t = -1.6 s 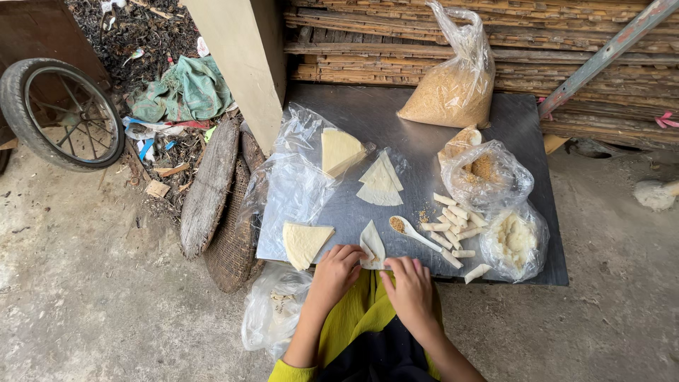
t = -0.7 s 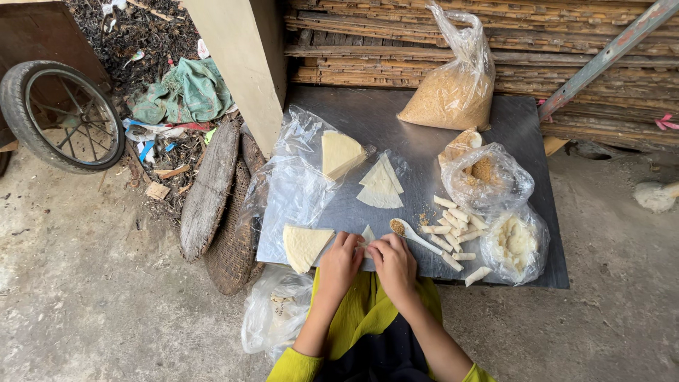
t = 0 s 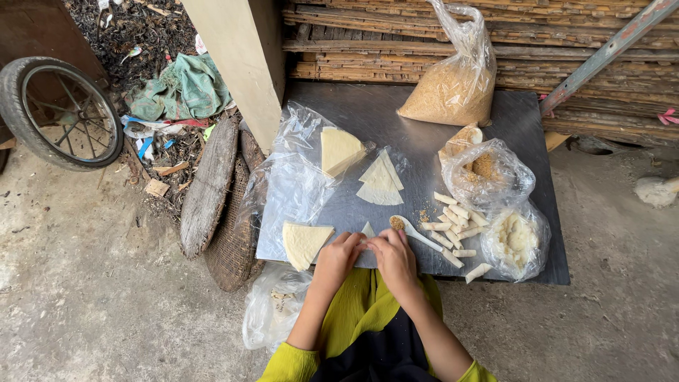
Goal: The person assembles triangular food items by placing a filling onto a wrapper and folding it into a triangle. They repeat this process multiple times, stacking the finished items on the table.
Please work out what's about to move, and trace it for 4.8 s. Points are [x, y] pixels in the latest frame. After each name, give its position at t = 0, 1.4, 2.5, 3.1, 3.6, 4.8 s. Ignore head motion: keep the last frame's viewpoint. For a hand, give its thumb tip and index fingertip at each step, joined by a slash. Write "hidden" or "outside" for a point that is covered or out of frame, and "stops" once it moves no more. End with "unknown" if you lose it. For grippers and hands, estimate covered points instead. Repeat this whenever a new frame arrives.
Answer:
white plastic spoon: [411, 230] [411, 230] [411, 230] [411, 230] [413, 230] [368, 243]
thin pastry wrapper: [367, 236] [367, 230] [373, 219] hidden hidden hidden
thin pastry wrapper: [380, 191] [380, 191] [380, 191] [384, 191] [390, 181] [363, 239]
left hand: [363, 247]/[362, 241] [362, 235]/[360, 231] [355, 234]/[354, 224] [375, 203]/[373, 197] [381, 183]/[379, 181] [354, 259]/[343, 242]
right hand: [370, 245]/[370, 240] [368, 239]/[371, 230] [378, 220]/[376, 212] [426, 244]/[435, 233] [423, 239]/[428, 230] [389, 253]/[385, 241]

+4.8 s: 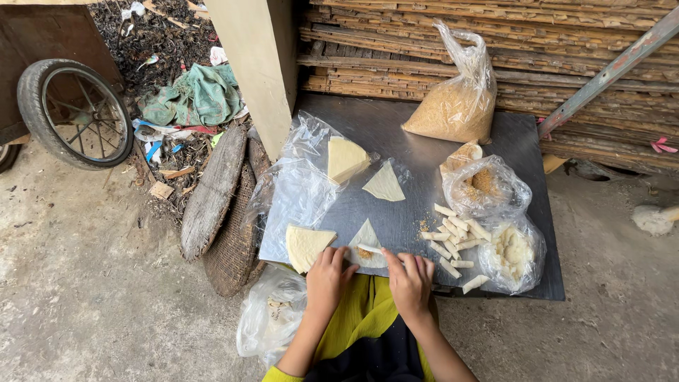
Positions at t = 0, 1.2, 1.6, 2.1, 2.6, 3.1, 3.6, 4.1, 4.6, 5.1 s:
white plastic spoon: [370, 250] [417, 241] stops
thin pastry wrapper: [366, 246] [369, 243] [369, 239] [369, 235] stops
left hand: [356, 266]/[346, 249] [356, 267]/[362, 255] [360, 252]/[357, 250] [364, 255]/[363, 246] [363, 246]/[363, 243] [363, 245]/[363, 237] [363, 241]/[363, 234] [363, 241]/[363, 228] stops
right hand: [390, 261]/[387, 249] [371, 267]/[375, 248] [368, 257]/[370, 249] [373, 252]/[371, 243] [369, 253]/[371, 245] [371, 245]/[369, 238] [370, 241]/[371, 230] [374, 238]/[370, 228] stops

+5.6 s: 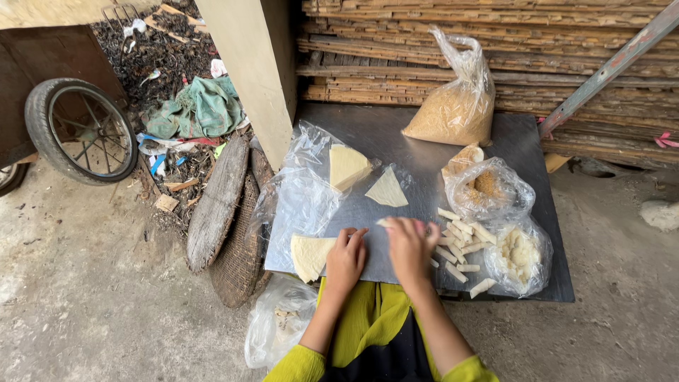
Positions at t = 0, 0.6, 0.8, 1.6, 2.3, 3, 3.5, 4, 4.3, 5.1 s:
white plastic spoon: [416, 242] [416, 242] [417, 240] [505, 182] [502, 174] [509, 190] [418, 249] [396, 255] [398, 255] [424, 248]
thin pastry wrapper: [387, 190] [390, 187] [392, 187] [395, 172] [397, 238] [403, 209] [384, 254] stops
left hand: [362, 243]/[365, 228] [381, 200]/[382, 194] [385, 194]/[382, 190] [396, 162]/[391, 158] [396, 260]/[400, 255] [395, 212]/[394, 207] [380, 276]/[381, 271] [371, 270]/[369, 266] [368, 270]/[368, 264] [371, 274]/[380, 260]
right hand: [391, 227]/[389, 219] [427, 258]/[436, 240] [416, 257]/[422, 249] [515, 184]/[513, 185] [506, 181]/[507, 186] [526, 199]/[523, 196] [440, 256]/[434, 252] [413, 263]/[411, 255] [412, 265]/[410, 256] [430, 258]/[435, 256]

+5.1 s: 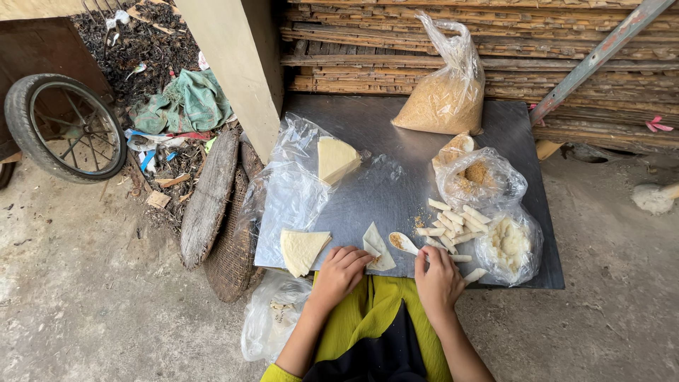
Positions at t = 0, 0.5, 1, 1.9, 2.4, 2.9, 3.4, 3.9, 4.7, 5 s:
thin pastry wrapper: [377, 249] [376, 249] [374, 243] [370, 238] [370, 236] [371, 233] [372, 232] [367, 227] hidden hidden
left hand: [361, 268]/[370, 255] [361, 270]/[370, 259] [364, 264]/[365, 258] [368, 251]/[366, 248] [367, 248]/[366, 244] [365, 243]/[365, 238] [366, 239]/[365, 232] [359, 240]/[361, 225] [305, 268]/[302, 258] [305, 263]/[305, 260]
right hand: [421, 251]/[427, 248] [389, 265]/[394, 259] [372, 265]/[375, 252] [372, 254]/[373, 245] [373, 251]/[373, 243] [374, 245]/[373, 237] [374, 241]/[375, 232] [367, 242]/[376, 220] [453, 253]/[459, 243] [406, 253]/[410, 238]

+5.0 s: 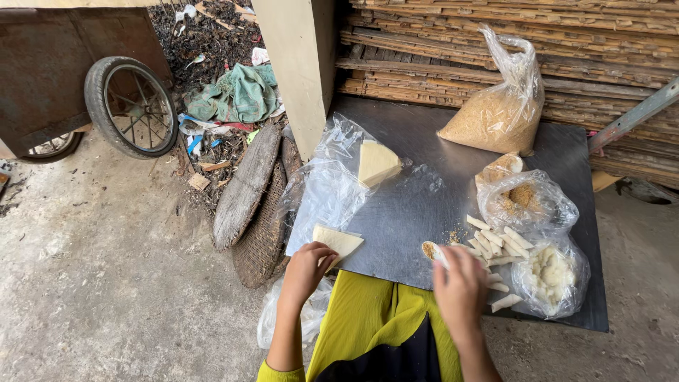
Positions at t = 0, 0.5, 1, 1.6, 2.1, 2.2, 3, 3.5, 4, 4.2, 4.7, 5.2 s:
thin pastry wrapper: [337, 244] [363, 241] [409, 215] [411, 203] [405, 192] stops
thin pastry wrapper: hidden [371, 258] [371, 258] [371, 258] [371, 258] [371, 258] [406, 199] [403, 208] stops
thin pastry wrapper: hidden hidden hidden hidden hidden hidden hidden hidden hidden hidden [319, 241] [391, 237]
left hand: [333, 257]/[333, 254] [364, 254]/[350, 236] [367, 277]/[360, 257] [355, 271]/[355, 266] [353, 273]/[354, 268] [354, 273]/[354, 267] [394, 207]/[393, 204] [388, 229]/[392, 217] [321, 275]/[323, 252] [319, 263]/[321, 255] [319, 240]/[320, 236] [392, 257]/[391, 251]
right hand: [436, 263]/[442, 248] [373, 237]/[374, 230] [418, 223]/[422, 208] [413, 209]/[414, 209] [401, 204]/[405, 200] [401, 211]/[406, 200] [415, 211]/[417, 207] [418, 238]/[417, 217] [397, 228]/[400, 219] [380, 237]/[382, 223] [425, 259]/[438, 243] [445, 261]/[456, 251]

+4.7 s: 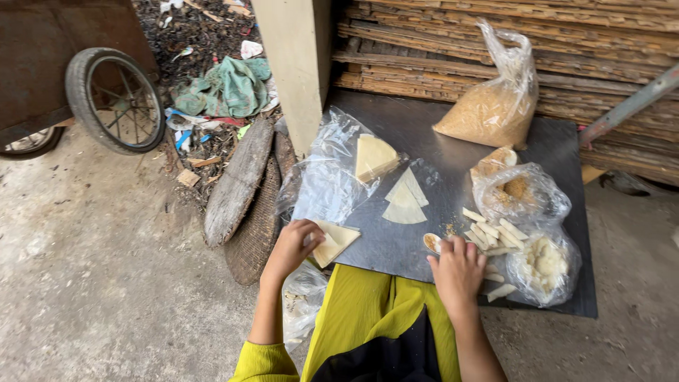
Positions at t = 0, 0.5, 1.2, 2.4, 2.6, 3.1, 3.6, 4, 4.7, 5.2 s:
thin pastry wrapper: [321, 241] [395, 236] [397, 247] [402, 223] stops
thin pastry wrapper: hidden hidden hidden hidden hidden [334, 239] [350, 235] [348, 233] [399, 214] [400, 240]
left hand: [322, 240]/[322, 235] [395, 256]/[394, 250] [387, 269]/[385, 256] [382, 236]/[388, 222] [353, 247]/[354, 231] [322, 258]/[323, 251] [357, 260]/[355, 256] [348, 254]/[346, 249] [344, 247]/[336, 226] [336, 240]/[334, 234]
right hand: [427, 258]/[440, 241] [447, 259]/[458, 249] [401, 263]/[403, 260] [410, 244]/[414, 231] [410, 259]/[417, 232] [381, 273]/[380, 257] [385, 270]/[385, 258] [352, 259]/[354, 245] [399, 218]/[397, 213] [426, 250]/[419, 239]

